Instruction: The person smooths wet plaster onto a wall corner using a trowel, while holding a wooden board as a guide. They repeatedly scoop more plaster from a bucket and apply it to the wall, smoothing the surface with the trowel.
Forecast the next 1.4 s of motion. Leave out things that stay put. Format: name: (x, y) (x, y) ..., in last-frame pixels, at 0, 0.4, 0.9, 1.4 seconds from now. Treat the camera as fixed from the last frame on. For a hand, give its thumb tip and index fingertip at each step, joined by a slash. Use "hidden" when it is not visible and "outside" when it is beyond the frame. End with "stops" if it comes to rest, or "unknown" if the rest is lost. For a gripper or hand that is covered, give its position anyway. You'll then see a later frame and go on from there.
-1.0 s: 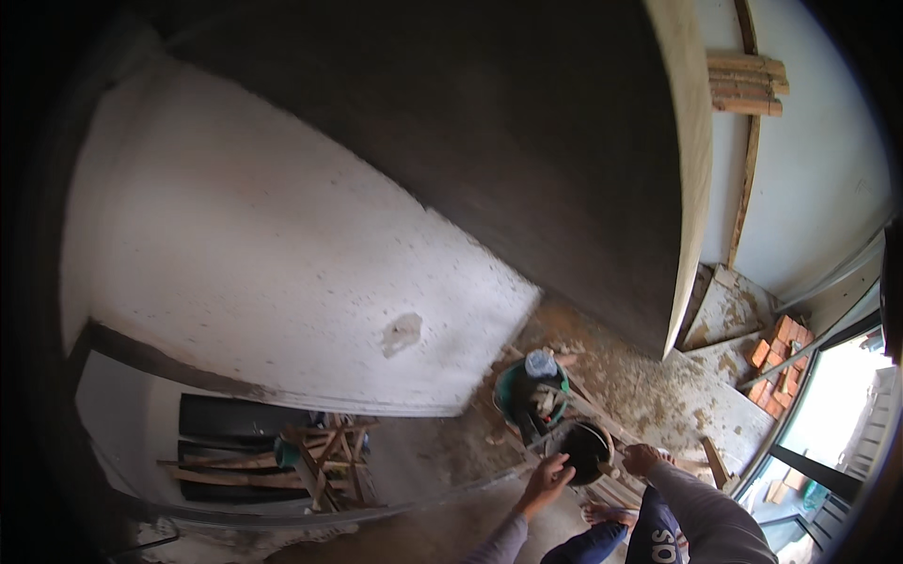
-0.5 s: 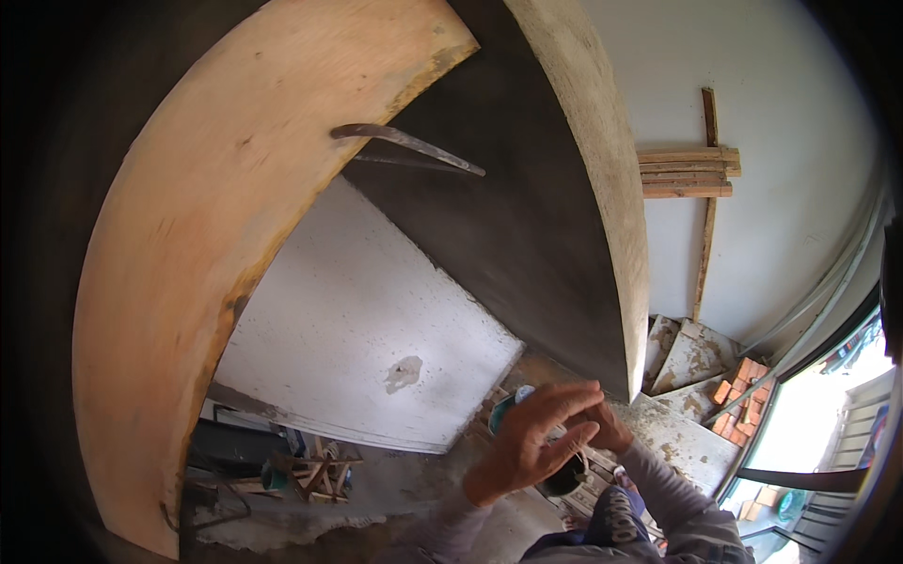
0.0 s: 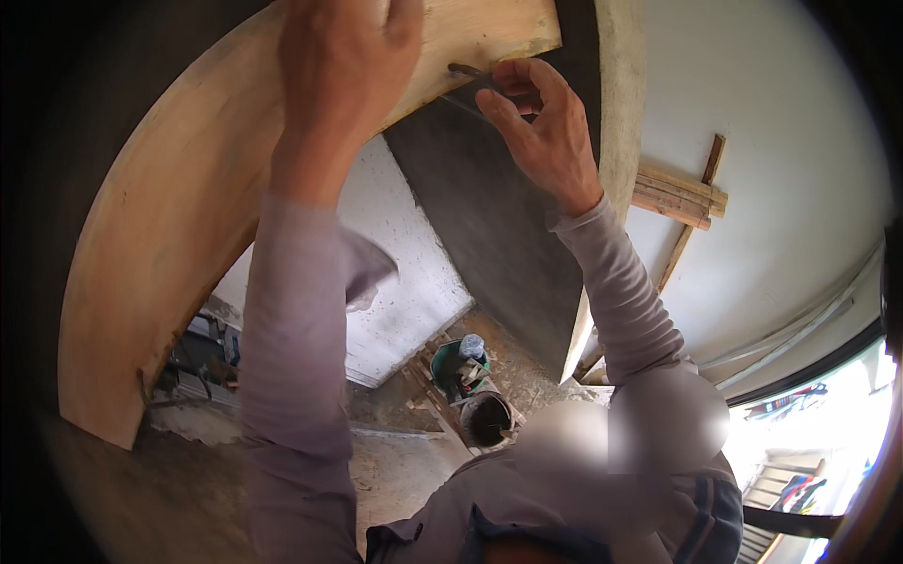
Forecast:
bent metal rebar clamp: (483, 82) (509, 125) (492, 129) (487, 127)
left hand: (420, 9)/outside (460, 13)/outside (473, 34)/outside (464, 29)/outside
right hand: (488, 97)/(502, 75) (452, 76)/(450, 53) (467, 77)/(468, 76) (457, 58)/(468, 84)

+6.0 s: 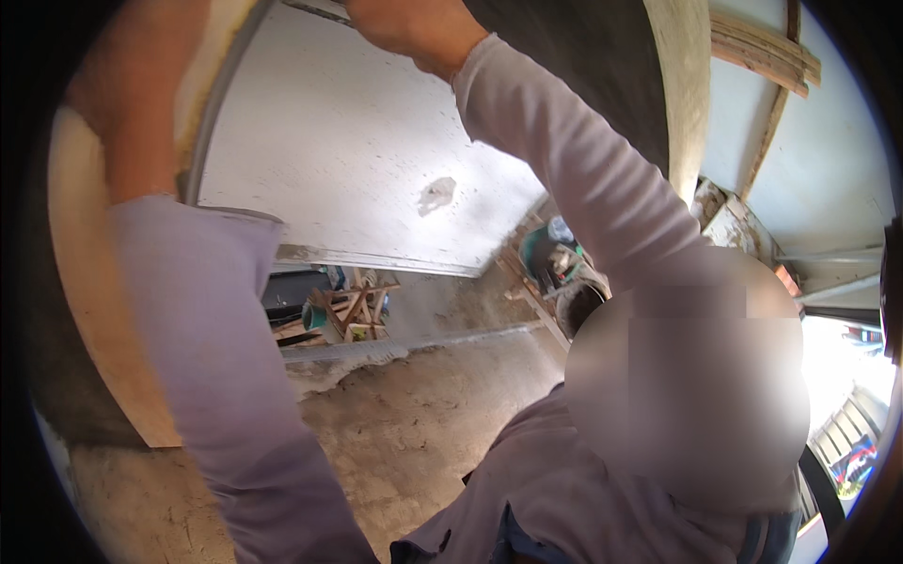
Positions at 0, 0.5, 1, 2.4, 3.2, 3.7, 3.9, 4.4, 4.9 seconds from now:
bent metal rebar clamp: (322, 13) (592, 252) (616, 314) (557, 330) hidden hidden hidden hidden hidden
right hand: outside (577, 217)/(583, 225) (600, 250)/(598, 269) (644, 434)/(645, 423) (636, 420)/(636, 412) (553, 338)/(549, 328) (496, 318)/(482, 304) (357, 118)/(337, 138) (272, 314)/(247, 260)

